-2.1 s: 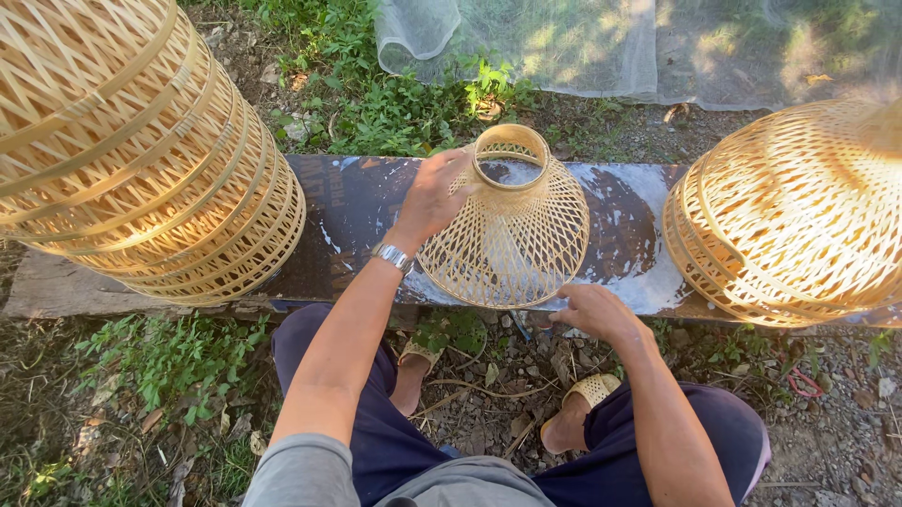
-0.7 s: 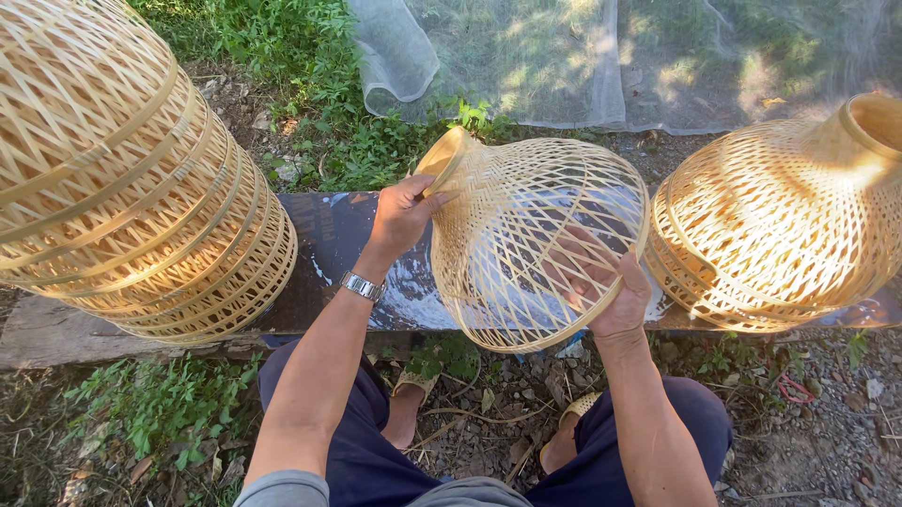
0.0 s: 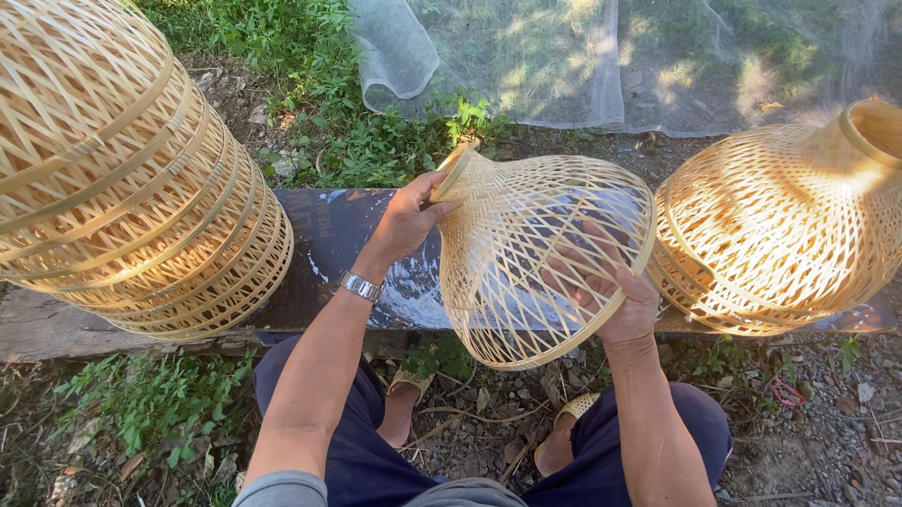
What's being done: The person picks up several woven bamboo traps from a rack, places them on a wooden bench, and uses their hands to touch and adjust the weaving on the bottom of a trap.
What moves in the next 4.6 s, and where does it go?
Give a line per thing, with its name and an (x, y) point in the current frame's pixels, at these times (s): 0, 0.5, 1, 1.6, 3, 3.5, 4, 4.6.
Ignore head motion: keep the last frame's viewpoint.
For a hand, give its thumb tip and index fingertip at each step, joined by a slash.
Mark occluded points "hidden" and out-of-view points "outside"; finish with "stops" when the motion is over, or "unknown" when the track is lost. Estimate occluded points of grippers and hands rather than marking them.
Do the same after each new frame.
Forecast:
woven bamboo trap: (543, 253) (477, 220) (468, 244) (465, 255) hidden hidden outside hidden
left hand: (455, 206)/(458, 190) (454, 189)/(463, 176) (433, 236)/(415, 185) (468, 239)/(471, 211) unknown
right hand: (627, 271)/(587, 226) (621, 265)/(622, 262) (627, 268)/(623, 263) (595, 278)/(593, 276) unknown

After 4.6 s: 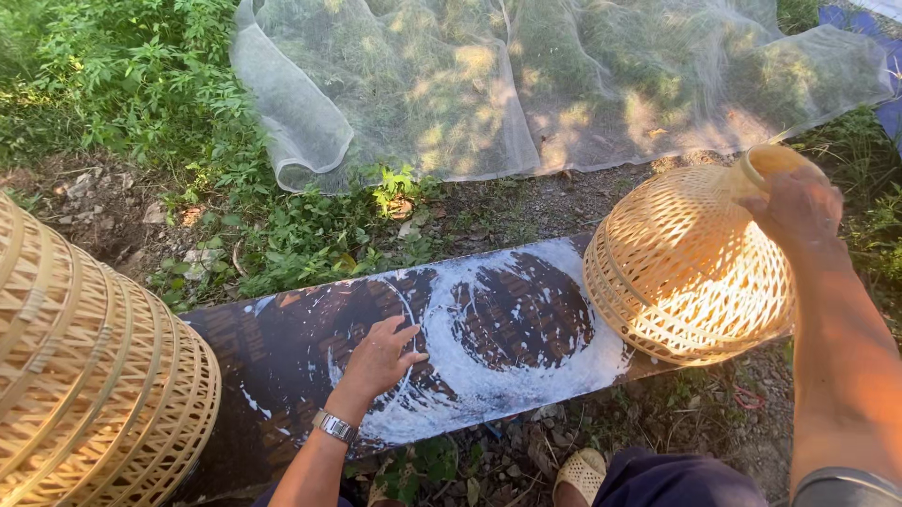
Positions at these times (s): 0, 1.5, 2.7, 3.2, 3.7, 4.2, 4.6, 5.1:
woven bamboo trap: (698, 256) (504, 320) (516, 319) (507, 310) (509, 312) (507, 311) (500, 311) (487, 306)
left hand: (421, 359)/(414, 328) (379, 344)/(369, 321) (514, 298)/(516, 259) (500, 277)/(499, 271) (502, 279)/(501, 270) (501, 279)/(504, 268) (499, 277)/(502, 268) (494, 273)/(498, 260)
right hand: (741, 202)/(774, 184) (514, 302)/(527, 292) (590, 389)/(587, 355) (556, 383)/(544, 350) (554, 380)/(538, 349) (562, 379)/(537, 348) (550, 381)/(538, 351) (548, 373)/(533, 342)

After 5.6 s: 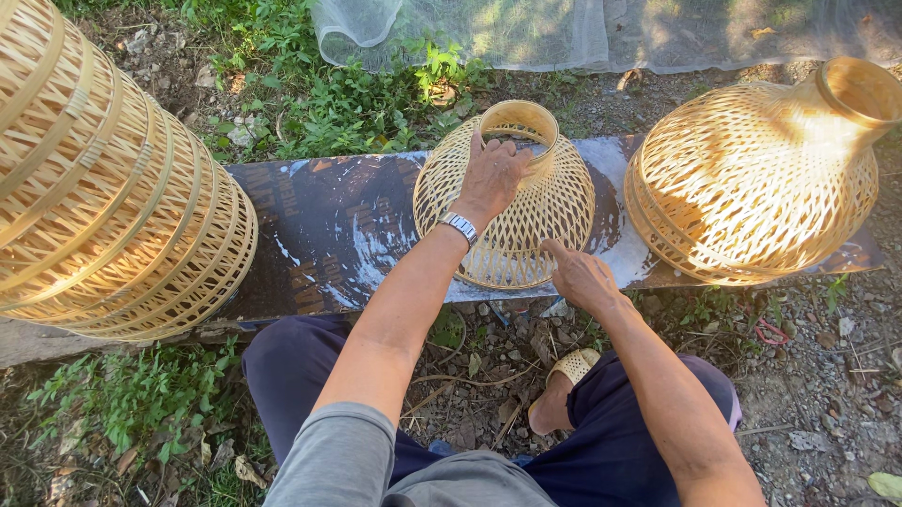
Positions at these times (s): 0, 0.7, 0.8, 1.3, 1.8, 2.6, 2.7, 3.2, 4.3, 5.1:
woven bamboo trap: (507, 201) (501, 203) (500, 202) (500, 202) (500, 203) (506, 222) (501, 216) (491, 210) (481, 204) (477, 210)
left hand: (521, 169)/(525, 158) (516, 171)/(527, 147) (516, 171)/(526, 148) (515, 171)/(527, 148) (515, 174)/(527, 151) (529, 188)/(526, 154) (533, 184)/(521, 176) (516, 176)/(506, 182) (498, 176)/(496, 171) (492, 193)/(488, 162)
right hand: (562, 271)/(548, 246) (540, 279)/(533, 249) (538, 278)/(532, 248) (537, 280)/(531, 250) (544, 278)/(533, 250) (554, 279)/(558, 261) (553, 281)/(555, 264) (525, 288)/(515, 257) (516, 288)/(507, 256) (532, 282)/(531, 254)

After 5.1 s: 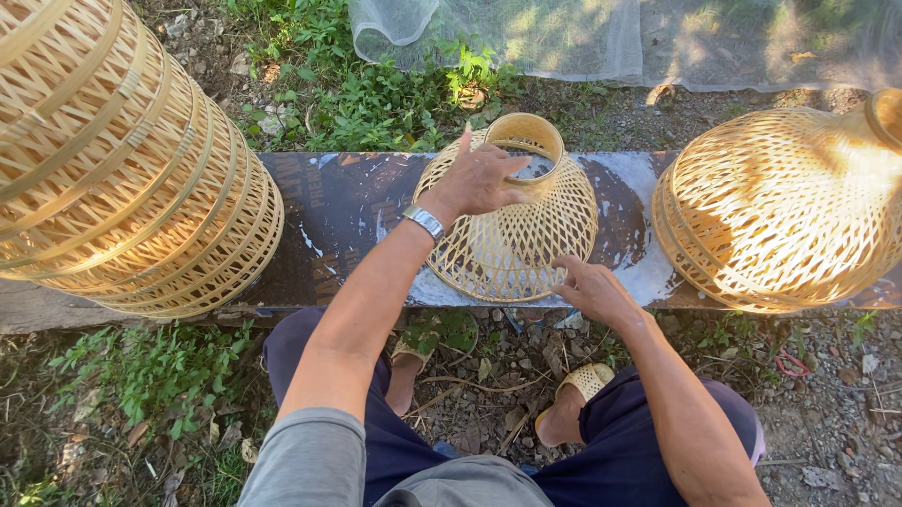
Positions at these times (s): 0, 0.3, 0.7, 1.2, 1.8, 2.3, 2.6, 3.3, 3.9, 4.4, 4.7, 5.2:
woven bamboo trap: (507, 214) (505, 213) (503, 210) (500, 209) (501, 209) (499, 210) (497, 214) (497, 212) (496, 206) stops
left hand: (524, 198)/(523, 167) (531, 186)/(527, 184) (522, 184)/(520, 179) (520, 184)/(519, 181) (520, 184)/(520, 179) (515, 184)/(519, 179) (492, 191)/(502, 176) (521, 187)/(517, 185) (507, 188)/(514, 167) (511, 180)/(516, 171) (510, 180)/(514, 172) (509, 189)/(506, 177)
right hand: (556, 290)/(557, 262) (543, 295)/(539, 268) (547, 299)/(539, 273) (536, 307)/(531, 266) (528, 297)/(516, 262) (529, 297)/(517, 265) (555, 280)/(552, 258) (542, 291)/(531, 265) (540, 293)/(535, 263) (518, 294)/(508, 261) (516, 296)/(506, 263) (520, 291)/(514, 258)

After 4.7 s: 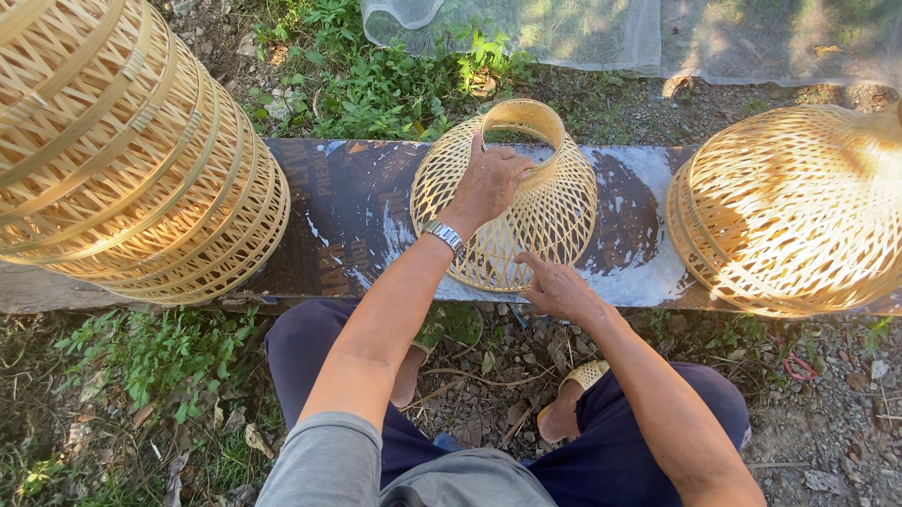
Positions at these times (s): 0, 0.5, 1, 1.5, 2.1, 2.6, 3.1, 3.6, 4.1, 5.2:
left hand: (525, 175)/(530, 167) (524, 184)/(521, 172) (523, 181)/(520, 175) (524, 182)/(522, 178) (518, 191)/(517, 172) (522, 187)/(514, 185) (523, 187)/(515, 185) (524, 188)/(511, 189) (523, 188)/(510, 189) (503, 185)/(504, 174)
right hand: (527, 294)/(518, 260) (532, 289)/(527, 255) (532, 290)/(522, 260) (523, 294)/(517, 266) (534, 286)/(530, 262) (529, 291)/(522, 260) (533, 301)/(525, 276) (527, 295)/(522, 264) (517, 297)/(510, 267) (517, 296)/(513, 264)

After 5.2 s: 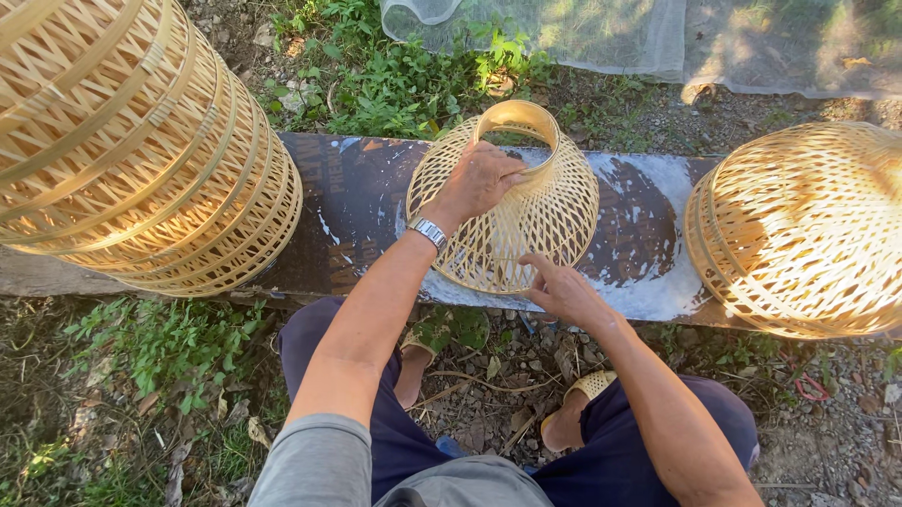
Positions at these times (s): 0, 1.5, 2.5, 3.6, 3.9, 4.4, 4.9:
right hand: (528, 295)/(525, 263) (529, 287)/(521, 262) (530, 310)/(532, 302) (516, 298)/(507, 261) (516, 299)/(505, 263) (557, 281)/(565, 274) (559, 296)/(556, 281)

